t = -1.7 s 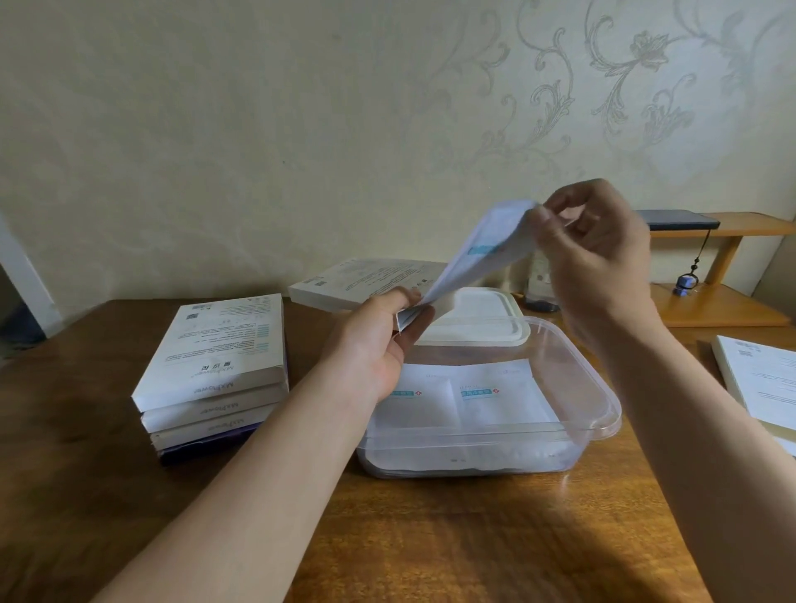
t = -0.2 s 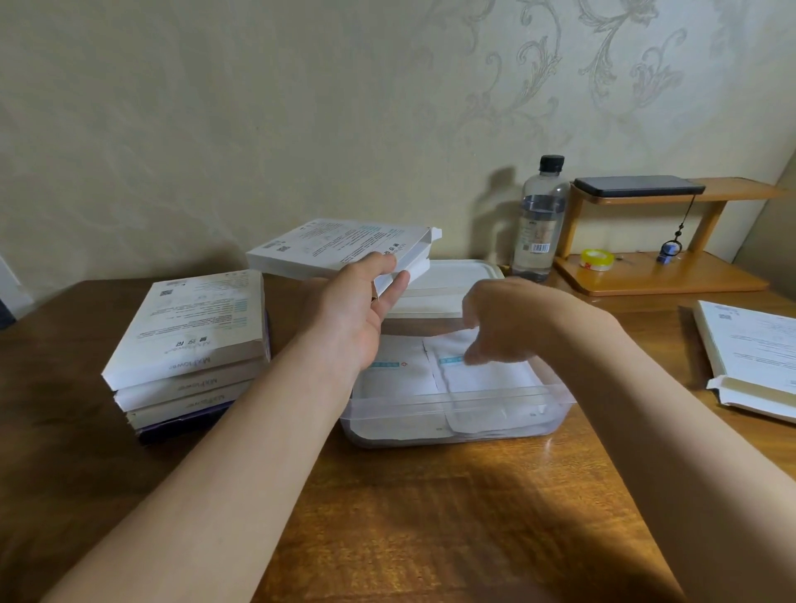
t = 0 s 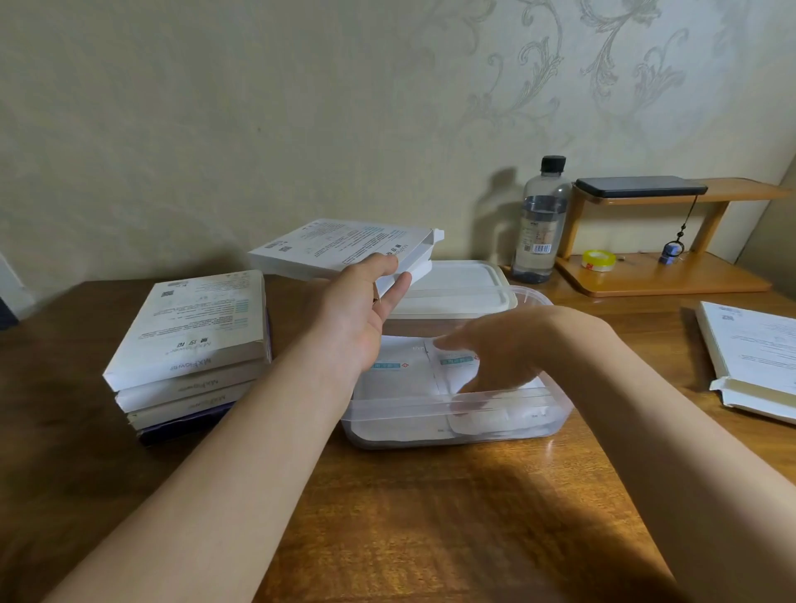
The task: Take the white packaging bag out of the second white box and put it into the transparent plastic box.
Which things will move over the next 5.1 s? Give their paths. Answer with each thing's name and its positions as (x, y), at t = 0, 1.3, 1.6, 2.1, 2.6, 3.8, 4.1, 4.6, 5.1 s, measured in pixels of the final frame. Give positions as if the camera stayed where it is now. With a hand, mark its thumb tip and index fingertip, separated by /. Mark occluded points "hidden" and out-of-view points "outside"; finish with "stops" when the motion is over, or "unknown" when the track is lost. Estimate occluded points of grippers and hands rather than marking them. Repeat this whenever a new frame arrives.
white cardboard mask box: (347, 249) (351, 251) (351, 250) (363, 242) (395, 258) (350, 256) (338, 246) stops
white sachet with teal label: hidden hidden hidden hidden hidden (497, 205) (475, 302) (423, 350) (410, 384)
left hand: (401, 261)/(366, 241) (404, 265)/(367, 242) (406, 263)/(367, 240) (415, 266)/(390, 243) (423, 268)/(422, 259) (407, 262)/(394, 252) (388, 250)/(365, 240) (386, 248)/(355, 234) (388, 249)/(357, 233)
right hand: (448, 402)/(431, 342) (468, 432)/(442, 353) (461, 416)/(445, 352) (437, 271)/(427, 271) (438, 274)/(405, 267) (537, 147)/(543, 158) (479, 234)/(482, 242) (438, 336)/(433, 293) (417, 380)/(402, 325)

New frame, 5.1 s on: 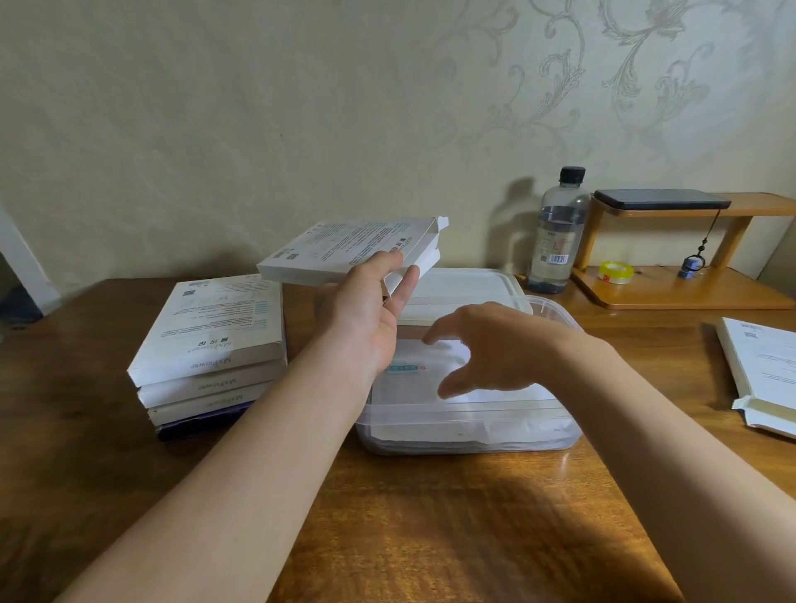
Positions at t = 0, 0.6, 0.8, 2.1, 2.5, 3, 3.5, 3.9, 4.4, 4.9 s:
white cardboard mask box: (354, 249) (361, 249) (361, 249) (392, 259) (416, 278) (413, 274) (396, 270) (368, 257) (361, 252) (365, 251)
white sachet with teal label: hidden hidden hidden hidden hidden (441, 288) (482, 229) (510, 293) (508, 364) (506, 384)
left hand: (407, 255)/(377, 239) (412, 256)/(379, 241) (413, 259)/(381, 241) (419, 252)/(415, 248) (433, 274)/(432, 271) (437, 284)/(441, 276) (422, 272)/(416, 269) (413, 271)/(395, 263) (405, 264)/(383, 251) (409, 265)/(385, 252)
right hand: (432, 387)/(418, 331) (420, 402)/(400, 348) (417, 421)/(394, 355) (450, 275)/(438, 249) (450, 297)/(418, 285) (456, 294)/(457, 294) (504, 197)/(517, 199) (518, 221)/(528, 229) (510, 311)/(491, 311) (488, 378)/(472, 329)

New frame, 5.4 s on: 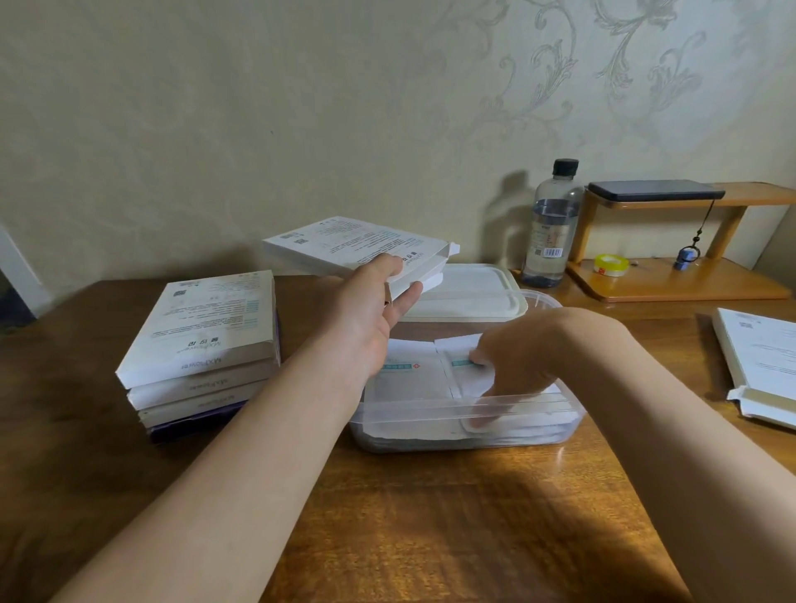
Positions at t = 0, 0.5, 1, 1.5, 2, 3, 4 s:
white cardboard mask box: (359, 247) (364, 248) (366, 249) (365, 249) (374, 257) (398, 265) (322, 243)
white sachet with teal label: (499, 385) (504, 385) (502, 390) (502, 392) (505, 416) stops
white sachet with teal label: hidden hidden hidden hidden hidden (428, 259) (460, 322)
left hand: (404, 265)/(379, 244) (406, 266)/(381, 245) (407, 268)/(381, 245) (406, 267)/(381, 246) (396, 245)/(392, 247) (390, 255)/(391, 261) (342, 241)/(339, 240)
right hand: (462, 416)/(474, 371) (477, 404)/(477, 342) (478, 428)/(448, 352) (476, 429)/(454, 355) (450, 277)/(439, 237) (452, 240)/(445, 240) (471, 251)/(470, 266)

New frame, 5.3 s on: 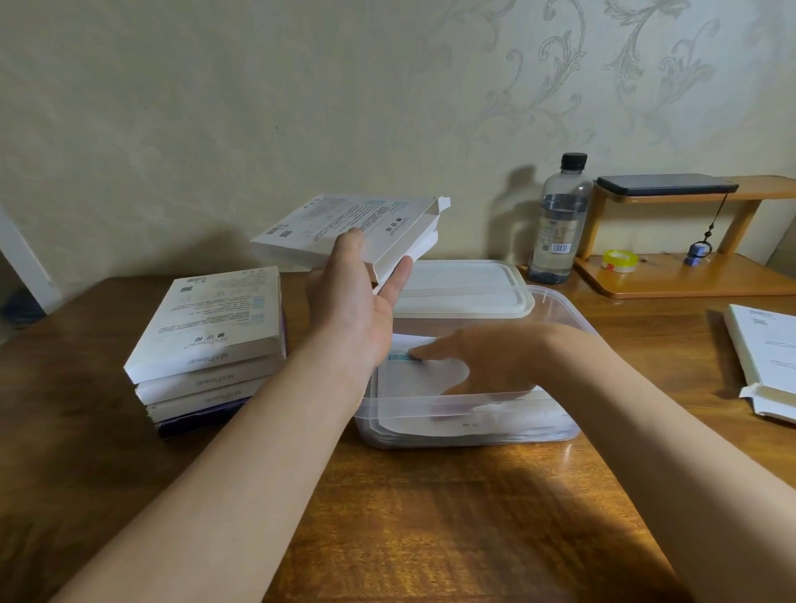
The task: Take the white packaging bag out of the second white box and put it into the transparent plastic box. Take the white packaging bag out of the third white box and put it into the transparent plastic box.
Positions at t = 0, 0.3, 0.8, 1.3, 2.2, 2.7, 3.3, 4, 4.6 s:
white cardboard mask box: (352, 230) (355, 230) (358, 230) (365, 230) (413, 250) (485, 244) outside outside outside
left hand: (365, 232)/(355, 225) (366, 234)/(359, 224) (369, 234)/(359, 226) (377, 234)/(368, 225) (378, 242)/(401, 238) (431, 222)/(458, 233) outside (785, 339)/(785, 372) (793, 353)/(763, 336)
right hand: (424, 403)/(405, 345) (424, 395)/(394, 346) (407, 399)/(383, 337) (410, 426)/(381, 356) (468, 275)/(464, 285) (662, 208)/(635, 223) outside outside outside

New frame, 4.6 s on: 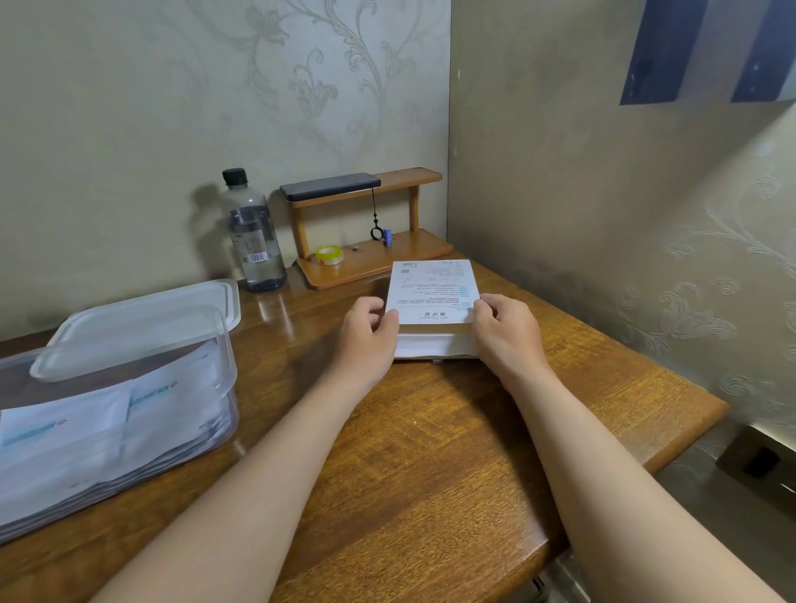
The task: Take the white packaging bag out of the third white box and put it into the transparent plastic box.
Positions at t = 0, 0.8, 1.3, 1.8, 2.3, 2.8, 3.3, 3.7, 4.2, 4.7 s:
white cardboard mask box: outside outside outside outside outside outside outside (30, 316) (168, 300) (196, 302)
left hand: (391, 306)/(385, 297) (358, 280)/(347, 253) (24, 293)/(44, 266) outside outside outside outside outside/(21, 308) (136, 305)/(155, 288) (170, 309)/(185, 290)
right hand: (486, 297)/(472, 310) (486, 272)/(470, 275) (237, 250)/(233, 253) outside outside outside (4, 307)/(21, 276) (190, 275)/(184, 267) (320, 309)/(339, 297) (334, 310)/(352, 296)

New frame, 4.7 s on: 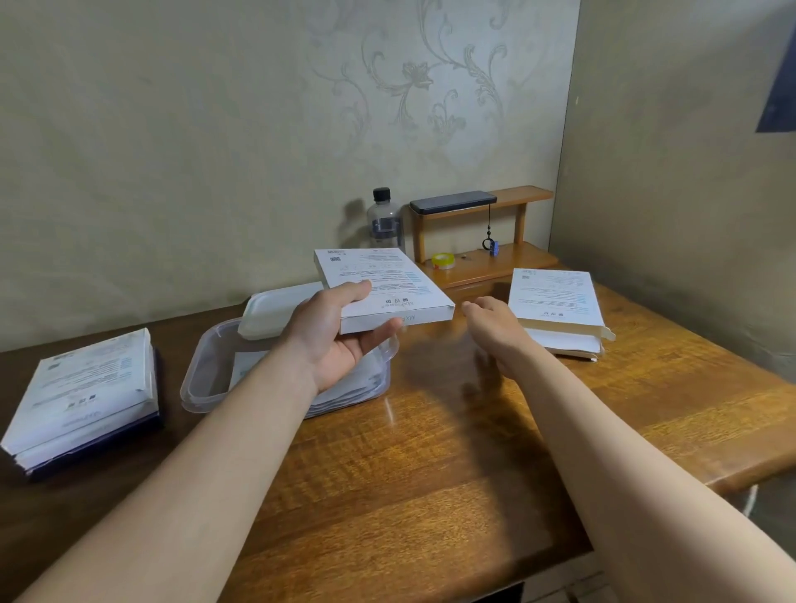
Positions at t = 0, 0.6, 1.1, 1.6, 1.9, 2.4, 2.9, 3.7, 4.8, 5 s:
white cardboard mask box: (383, 286) (291, 290) (200, 299) (206, 298) (236, 282) (252, 291) (247, 290) (238, 289) (229, 286) (238, 282)
left hand: (376, 288)/(377, 277) (282, 291)/(289, 278) (202, 303)/(204, 285) (213, 301)/(212, 283) (243, 289)/(241, 275) (255, 299)/(255, 283) (249, 295)/(248, 280) (240, 292)/(235, 275) (224, 284)/(226, 273) (227, 282)/(234, 272)
right hand: (467, 303)/(477, 295) (347, 250)/(329, 246) (251, 310)/(216, 309) (258, 312)/(232, 316) (288, 302)/(269, 307) (274, 310)/(273, 309) (279, 306)/(275, 310) (278, 313)/(274, 314) (313, 285)/(316, 269) (309, 288)/(313, 272)

